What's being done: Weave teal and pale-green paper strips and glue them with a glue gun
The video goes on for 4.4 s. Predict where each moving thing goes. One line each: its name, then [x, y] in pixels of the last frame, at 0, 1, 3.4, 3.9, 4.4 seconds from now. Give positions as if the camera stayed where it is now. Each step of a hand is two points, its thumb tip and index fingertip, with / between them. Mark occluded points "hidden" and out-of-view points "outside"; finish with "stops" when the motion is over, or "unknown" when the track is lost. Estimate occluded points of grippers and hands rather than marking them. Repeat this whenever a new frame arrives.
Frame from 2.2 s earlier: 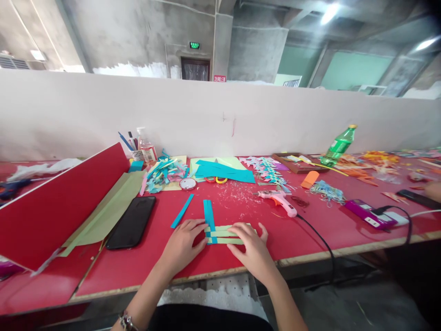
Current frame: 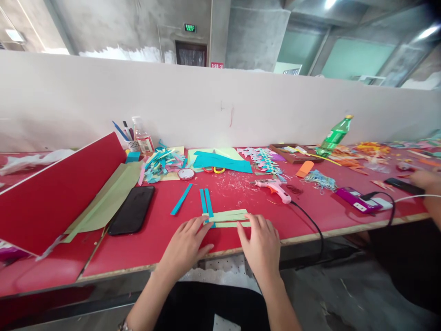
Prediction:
left hand: [211, 242]/[212, 225] [217, 255]/[215, 229] [208, 229]/[212, 218] stops
right hand: [241, 223]/[244, 217] [231, 223]/[234, 218] unknown

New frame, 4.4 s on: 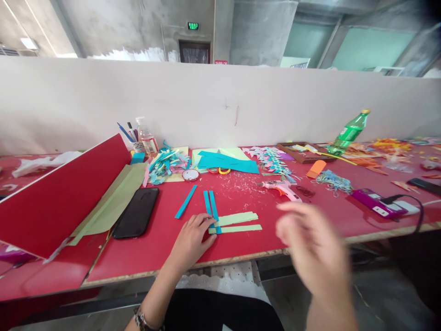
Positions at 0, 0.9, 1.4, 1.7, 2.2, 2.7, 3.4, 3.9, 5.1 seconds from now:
left hand: [212, 234]/[217, 221] [213, 232]/[216, 223] [213, 234]/[217, 224] [213, 234]/[217, 224] [213, 234]/[217, 225] [213, 233]/[216, 224] [212, 233]/[213, 230] [213, 233]/[213, 231] [212, 232]/[213, 233]
right hand: [280, 280]/[278, 267] [229, 231]/[235, 218] [235, 239]/[233, 240] [233, 245]/[229, 222] [235, 231]/[226, 223] [229, 228]/[222, 225] [225, 228]/[221, 224] [225, 230]/[222, 230] [223, 232]/[221, 229]

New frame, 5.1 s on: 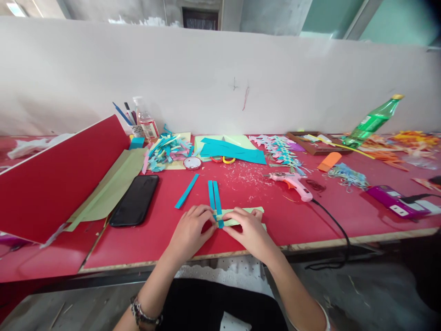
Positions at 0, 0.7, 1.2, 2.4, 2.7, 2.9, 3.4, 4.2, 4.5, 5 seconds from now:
right hand: [225, 225]/[223, 223] [224, 225]/[221, 215] [222, 225]/[222, 216] [223, 225]/[218, 216] [227, 225]/[221, 217] [231, 223]/[227, 219] [235, 222]/[231, 219] [245, 226]/[242, 220] [246, 226]/[244, 223] [245, 226]/[245, 225]

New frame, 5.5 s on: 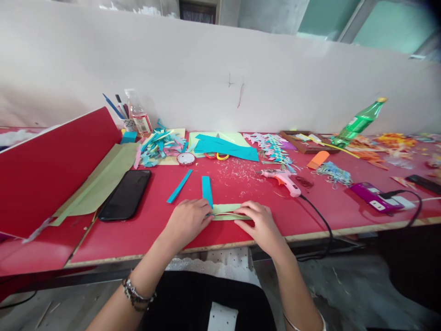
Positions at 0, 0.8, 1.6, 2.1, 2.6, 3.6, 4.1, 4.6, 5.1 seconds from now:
woven teal and pale-green paper strips: [217, 210] [215, 207] [216, 207] [215, 206] [210, 203] [214, 206] stops
left hand: [212, 216]/[208, 217] [219, 214]/[212, 213] [209, 209]/[207, 217] [212, 210]/[207, 217] [212, 207]/[209, 214] [209, 205]/[207, 217] stops
right hand: [237, 220]/[235, 215] [225, 205]/[215, 202] [237, 207]/[232, 208] [224, 196]/[222, 198] [213, 202]/[213, 205] [231, 203]/[228, 208] [234, 208]/[231, 201] [236, 208]/[237, 209] [240, 206]/[231, 204]

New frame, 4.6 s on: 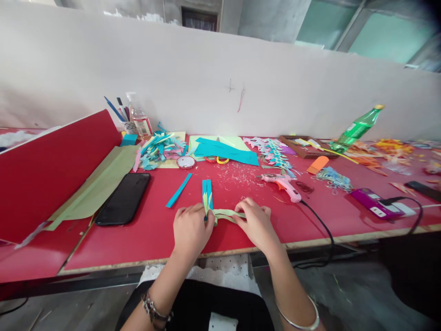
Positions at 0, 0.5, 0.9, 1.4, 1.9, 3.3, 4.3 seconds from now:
folded teal paper strip: [179, 190] [179, 190] [179, 190] [179, 190] [179, 190] [179, 190] [175, 182]
right hand: [237, 214]/[237, 215] [240, 212]/[231, 209] [231, 205]/[222, 195] [217, 206]/[211, 190] [213, 206]/[216, 202] [215, 191]/[206, 191] [188, 184]/[184, 178]

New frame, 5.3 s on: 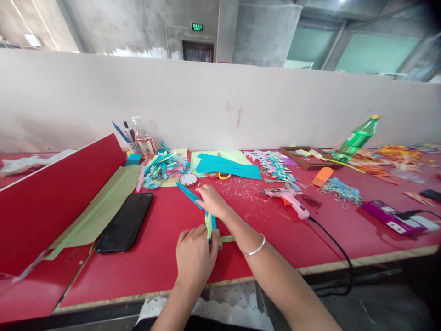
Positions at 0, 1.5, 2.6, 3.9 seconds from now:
folded teal paper strip: [190, 194] [212, 179] [246, 226] [247, 237]
right hand: [198, 200]/[194, 193] [216, 173]/[212, 174] [259, 186]/[259, 184] [250, 241]/[247, 246]

